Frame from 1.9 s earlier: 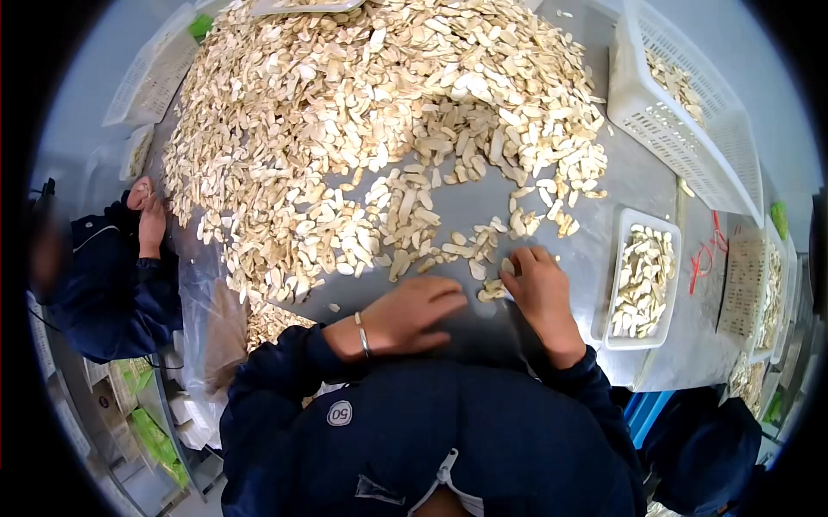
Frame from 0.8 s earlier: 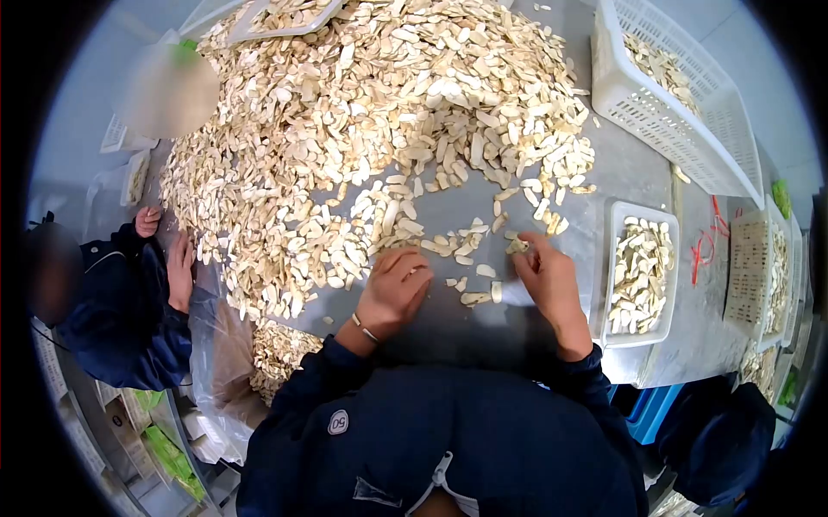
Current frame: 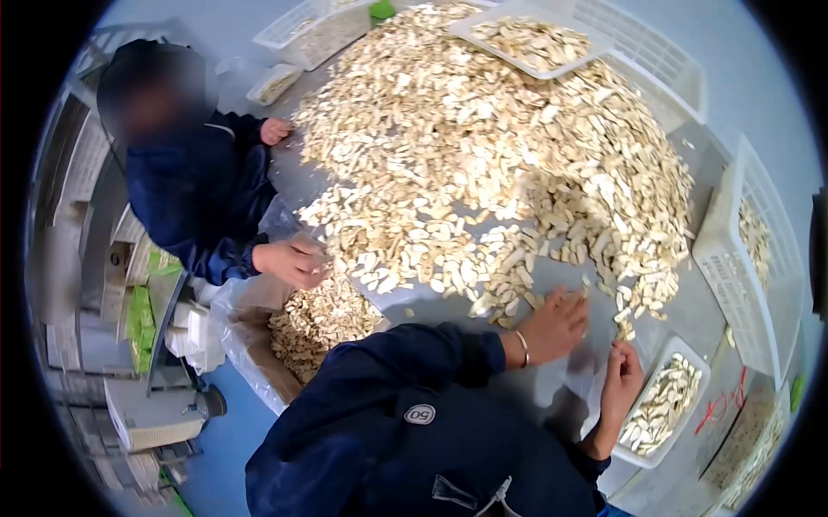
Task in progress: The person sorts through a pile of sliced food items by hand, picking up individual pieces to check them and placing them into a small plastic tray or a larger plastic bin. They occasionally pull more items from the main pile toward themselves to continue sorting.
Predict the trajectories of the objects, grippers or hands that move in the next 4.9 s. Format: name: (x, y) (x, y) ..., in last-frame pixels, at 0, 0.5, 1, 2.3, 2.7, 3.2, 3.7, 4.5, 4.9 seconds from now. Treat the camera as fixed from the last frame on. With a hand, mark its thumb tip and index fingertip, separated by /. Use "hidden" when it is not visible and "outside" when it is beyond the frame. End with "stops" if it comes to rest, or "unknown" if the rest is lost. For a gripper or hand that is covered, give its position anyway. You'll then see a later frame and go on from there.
oval pale dried slice: hidden hidden hidden hidden hidden hidden (474, 324) (490, 291) (482, 294)
left hand: (573, 342)/(584, 318) (441, 258)/(441, 243) (446, 318)/(452, 307) (415, 260)/(414, 252) (389, 252)/(385, 245) (418, 253)/(410, 246) (424, 261)/(420, 243) (359, 239)/(347, 220) (374, 261)/(366, 241)
right hand: (616, 350)/(613, 346) (590, 346)/(587, 342) (578, 350)/(575, 346) (529, 353)/(526, 347) (524, 356)/(522, 349) (513, 356)/(509, 349) (474, 302)/(460, 301) (501, 296)/(500, 280) (484, 299)/(486, 286)

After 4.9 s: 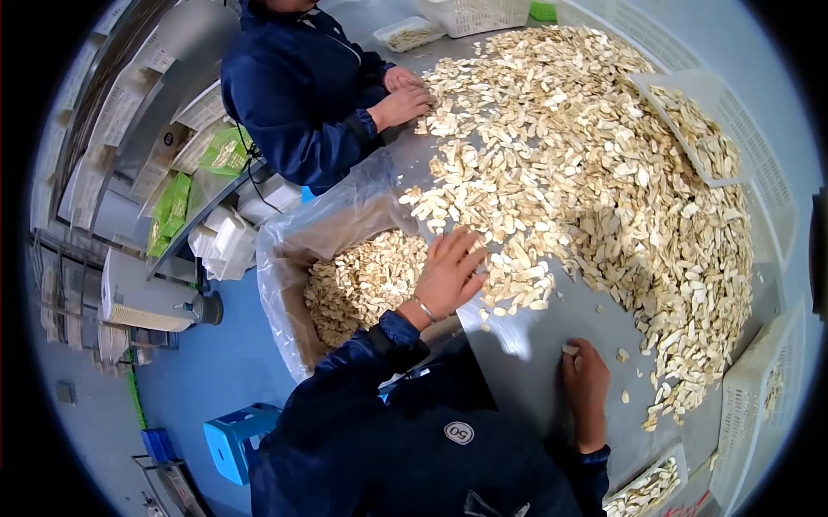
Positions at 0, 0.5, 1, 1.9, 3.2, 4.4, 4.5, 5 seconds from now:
oval pale dried slice: (569, 349) (575, 353) (576, 354) (578, 364) hidden hidden hidden hidden
handful of pale dried slices: hidden hidden (409, 234) (418, 236) (526, 285) hidden hidden hidden
left hand: (484, 275)/(484, 251) (416, 229)/(412, 216) (397, 229)/(403, 219) (394, 219)/(422, 211) (524, 288)/(530, 273) (518, 296)/(524, 293) (516, 294)/(522, 291) (507, 287)/(512, 283)
right hand: (569, 354)/(576, 343) (572, 358)/(581, 343) (573, 354)/(584, 342) (573, 364)/(577, 352) (547, 330)/(543, 328) (529, 304)/(518, 312) (528, 303)/(521, 314) (675, 211)/(660, 216)

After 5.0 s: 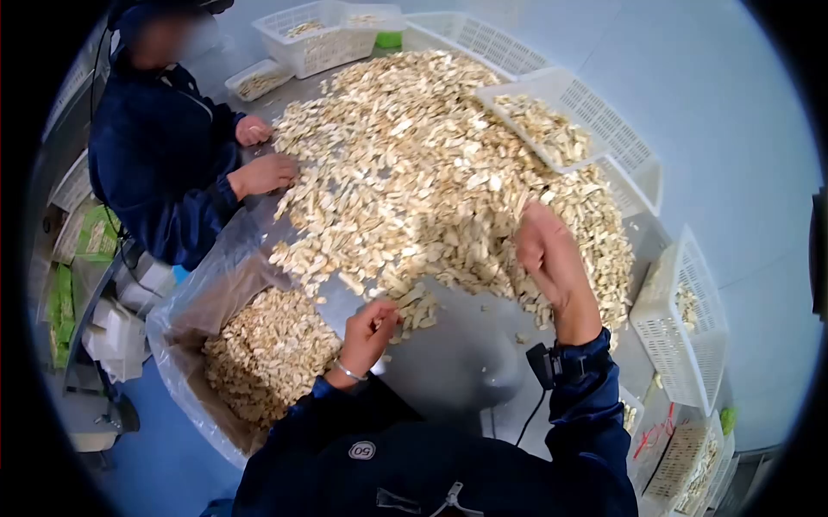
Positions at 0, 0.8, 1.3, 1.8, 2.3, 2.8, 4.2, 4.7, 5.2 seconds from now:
left hand: (394, 316)/(397, 311) (406, 334)/(411, 326) (377, 300)/(378, 290) (419, 317)/(422, 309) (459, 293)/(454, 260) (478, 277)/(479, 249) (463, 279)/(464, 272) (450, 286)/(456, 282) (467, 306)/(471, 307)
right hand: (532, 210)/(518, 218) (431, 311)/(433, 295) (444, 294)/(454, 269) (481, 287)/(487, 266) (491, 263)/(506, 240) (487, 286)/(490, 281) (507, 340)/(508, 335) (502, 282)/(504, 272) (499, 283)/(503, 276)

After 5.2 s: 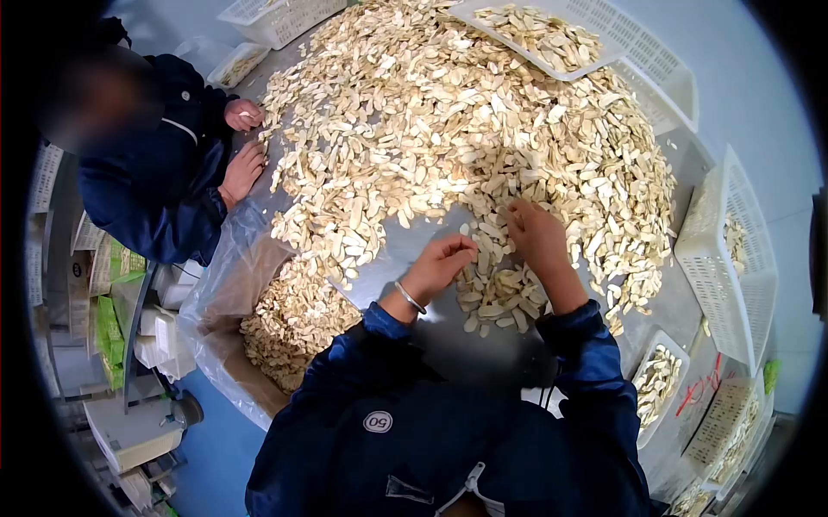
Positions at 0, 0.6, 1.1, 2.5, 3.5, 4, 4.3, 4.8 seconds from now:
left hand: (473, 251)/(478, 252) (479, 253)/(484, 254) (460, 247)/(473, 264) (455, 252)/(463, 259) (456, 249)/(469, 255) (545, 325)/(536, 335) (570, 376)/(577, 366) (599, 407)/(584, 411)
right hand: (511, 220)/(516, 211) (484, 240)/(481, 243) (469, 246)/(461, 251) (505, 194)/(507, 190) (520, 241)/(519, 244) (556, 347)/(557, 346) (580, 438)/(588, 434) (582, 443)/(584, 447)

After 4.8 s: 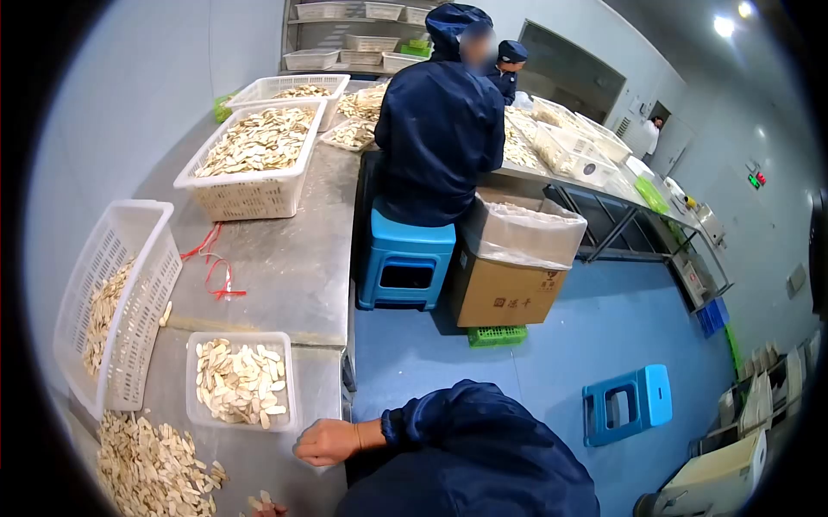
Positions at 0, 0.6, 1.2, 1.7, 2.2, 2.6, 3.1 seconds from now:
left hand: (264, 501)/(279, 508) (263, 499)/(276, 504) (244, 497)/(259, 509) (249, 496)/(260, 505) unknown

